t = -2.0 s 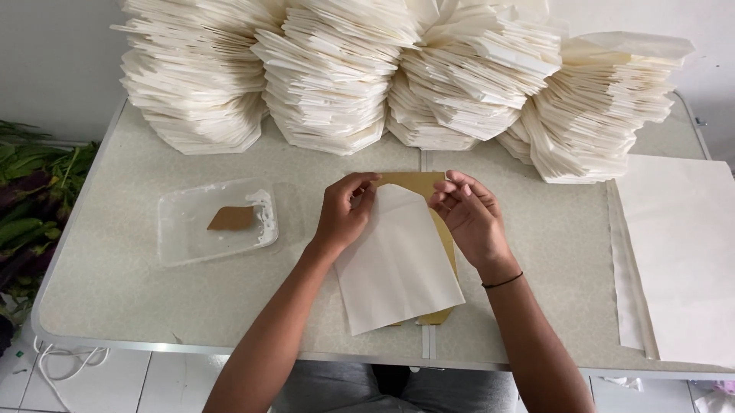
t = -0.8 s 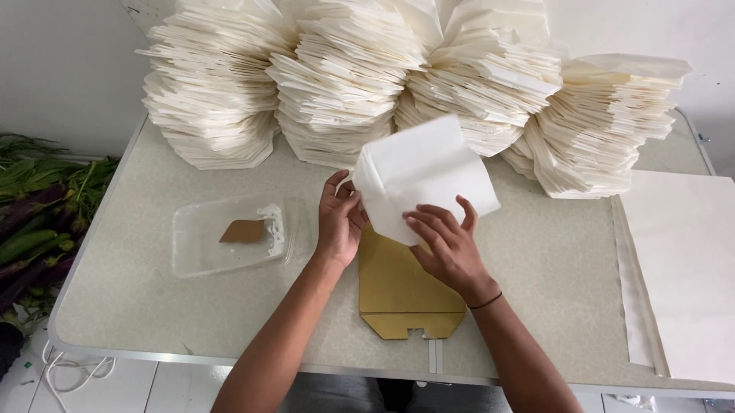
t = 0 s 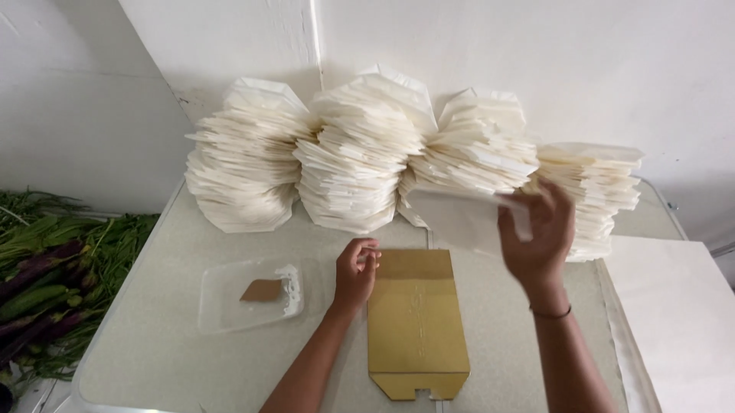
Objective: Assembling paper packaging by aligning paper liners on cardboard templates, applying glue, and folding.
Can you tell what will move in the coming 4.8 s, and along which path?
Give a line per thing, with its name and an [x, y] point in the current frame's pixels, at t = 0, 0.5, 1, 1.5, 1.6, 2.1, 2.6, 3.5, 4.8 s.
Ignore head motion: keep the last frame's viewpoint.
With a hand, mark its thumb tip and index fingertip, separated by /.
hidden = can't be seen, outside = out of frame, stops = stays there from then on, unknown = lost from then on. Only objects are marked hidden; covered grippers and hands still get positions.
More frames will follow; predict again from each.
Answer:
folded white paper bag: [465, 218] [488, 33] [387, 83] [369, 92] [367, 86] [365, 87] [373, 96] [373, 96] hidden
gold cardboard template: [416, 321] [416, 321] [416, 321] [416, 321] [416, 321] [416, 321] [416, 321] [438, 325] [439, 320]
white paper sheet: [678, 333] [678, 333] [678, 333] [678, 333] [678, 333] [678, 333] [678, 333] [678, 333] [705, 319]
left hand: [372, 254]/[377, 244] [377, 252]/[384, 252] [376, 253]/[384, 251] [377, 252]/[385, 250] [377, 252]/[385, 252] [377, 252]/[384, 250] [381, 258]/[385, 251] [415, 328]/[429, 289] [419, 409]/[421, 358]
right hand: [498, 208]/[539, 178] [533, 27]/outside [428, 84]/[437, 60] [405, 77]/[402, 46] [407, 73]/[411, 43] [419, 80]/[418, 83] [415, 157]/[425, 127] [475, 394]/[483, 345] outside

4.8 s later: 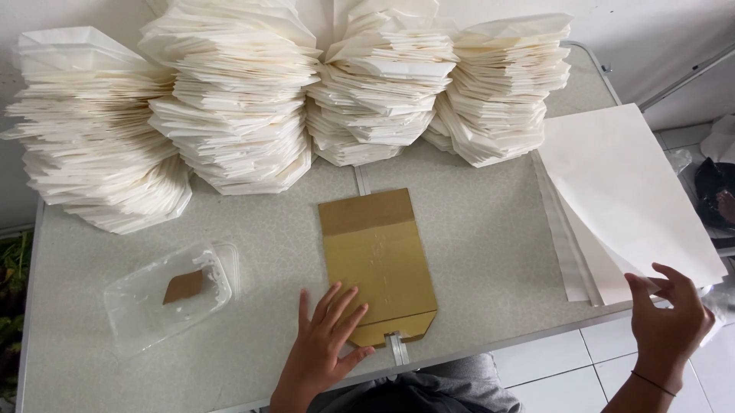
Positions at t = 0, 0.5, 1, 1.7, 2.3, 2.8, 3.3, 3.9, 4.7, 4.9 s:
gold cardboard template: [377, 266] [372, 274] [326, 255] [364, 258] [380, 262] [374, 248] [368, 230] [372, 231] stops
white paper sheet: [629, 197] [576, 248] [463, 299] [383, 297] [378, 297] [374, 284] [369, 258] [374, 259] stops
left hand: [376, 350]/[367, 305] [338, 337]/[346, 330] [264, 334]/[285, 325] [307, 316]/[324, 315] [360, 326]/[334, 282] [365, 312]/[329, 260] [350, 258]/[321, 231] [362, 288]/[323, 234] [364, 301]/[323, 234] [364, 301]/[323, 233]
right hand: [632, 273]/[654, 271] [516, 286]/[520, 269] [426, 292]/[434, 246] [415, 311]/[411, 266] [419, 303]/[428, 257] [391, 294]/[408, 236] [385, 256]/[399, 205] [402, 268]/[406, 212] [401, 277]/[405, 215] [400, 278]/[403, 217]

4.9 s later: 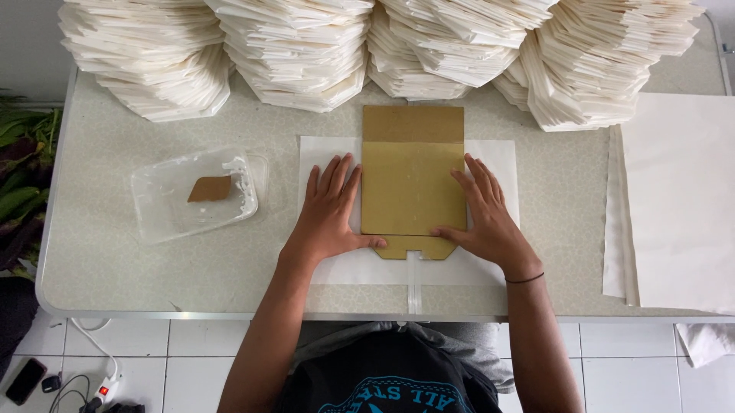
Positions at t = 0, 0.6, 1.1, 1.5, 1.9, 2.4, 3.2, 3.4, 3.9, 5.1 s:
right hand: [430, 233]/[450, 170] [423, 259]/[419, 250] [417, 257]/[421, 238] [421, 255]/[418, 238] [428, 253]/[420, 236] [428, 255]/[422, 240] [427, 265]/[425, 265] [433, 267]/[433, 262] [481, 227]/[497, 207] [554, 130]/[545, 135]

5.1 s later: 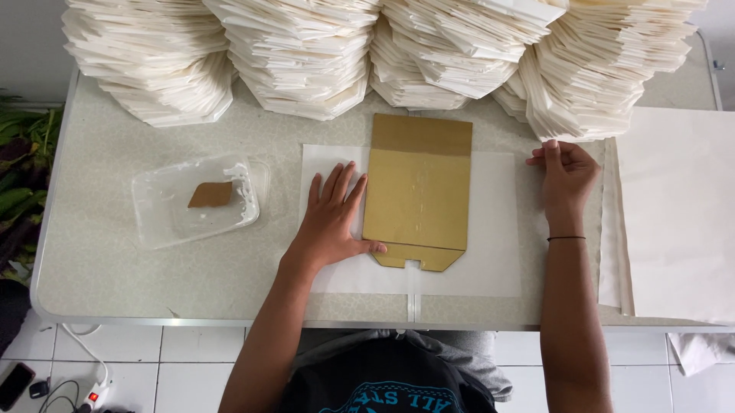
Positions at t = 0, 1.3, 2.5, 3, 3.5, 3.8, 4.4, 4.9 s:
right hand: [552, 140]/[543, 145] [536, 152]/[553, 140] [438, 220]/[463, 168] [434, 234]/[457, 184] stops

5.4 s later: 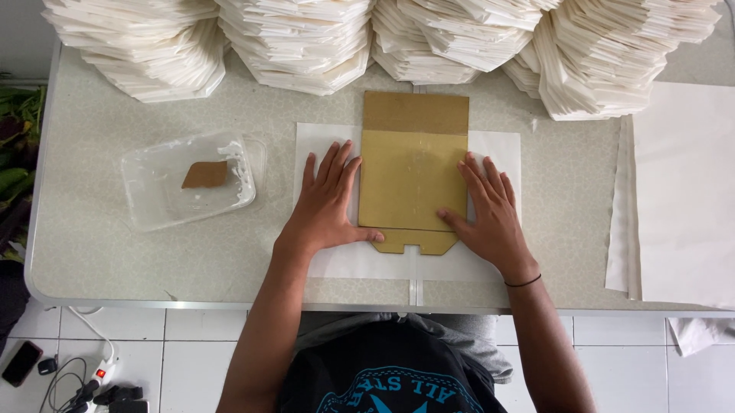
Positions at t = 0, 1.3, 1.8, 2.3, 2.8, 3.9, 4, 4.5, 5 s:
left hand: [384, 244]/[359, 162] [386, 243]/[361, 159] [388, 233]/[362, 156] [386, 231]/[363, 157] [384, 229]/[362, 157] [386, 232]/[361, 157] [386, 233]/[360, 156] [386, 221]/[359, 151] [347, 185]/[350, 169]
right hand: [438, 212]/[459, 163] [442, 206]/[459, 162] [443, 203]/[462, 161] [444, 204]/[460, 162] [434, 218]/[457, 164] [435, 217]/[458, 161] [435, 217]/[458, 162] [461, 203]/[483, 151] [564, 199]/[582, 161]

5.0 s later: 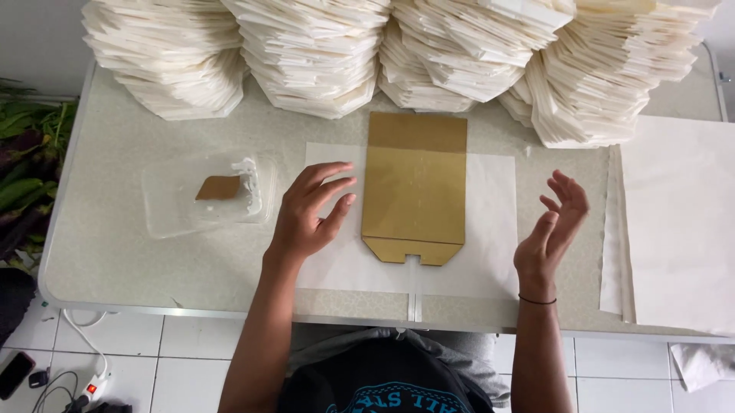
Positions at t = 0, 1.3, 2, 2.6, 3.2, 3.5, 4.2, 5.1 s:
left hand: [354, 197]/[357, 182] [376, 237]/[364, 200] stops
right hand: [555, 215]/[571, 181] [441, 237]/[459, 190] stops

